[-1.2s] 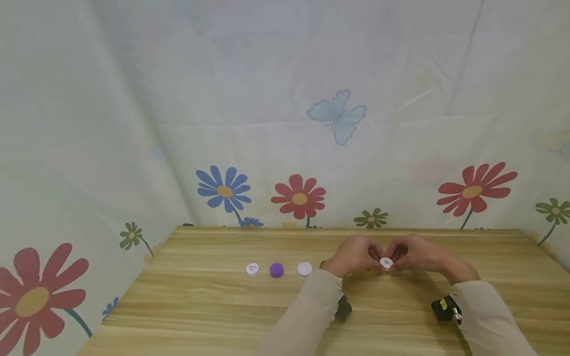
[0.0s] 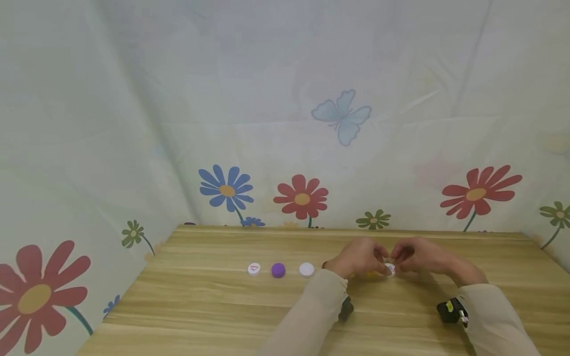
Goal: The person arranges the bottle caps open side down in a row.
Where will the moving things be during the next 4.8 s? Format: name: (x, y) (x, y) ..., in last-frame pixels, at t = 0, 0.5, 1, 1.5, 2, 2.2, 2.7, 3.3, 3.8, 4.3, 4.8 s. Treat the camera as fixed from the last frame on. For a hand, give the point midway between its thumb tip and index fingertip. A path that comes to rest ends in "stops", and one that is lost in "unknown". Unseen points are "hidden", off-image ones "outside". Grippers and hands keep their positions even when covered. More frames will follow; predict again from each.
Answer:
left hand: (381, 264) (392, 248) (396, 247) (399, 251) (399, 249) (397, 247) (396, 245) (397, 244) (396, 242) (396, 242) (398, 247)
right hand: (386, 262) (395, 243) (405, 242) (405, 250) (405, 247) (405, 245) (404, 245) (405, 242) (403, 239) (402, 240) (402, 247)

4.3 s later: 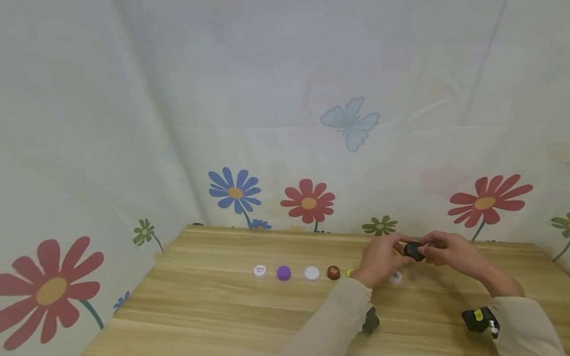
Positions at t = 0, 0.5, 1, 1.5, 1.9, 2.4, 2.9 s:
black bottle cap: (415, 251) (415, 253) (418, 262) (417, 270) (416, 274) stops
left hand: (402, 248) (404, 253) (404, 258) (402, 268) stops
right hand: (409, 246) (408, 253) (410, 261) (411, 269) (410, 272) stops

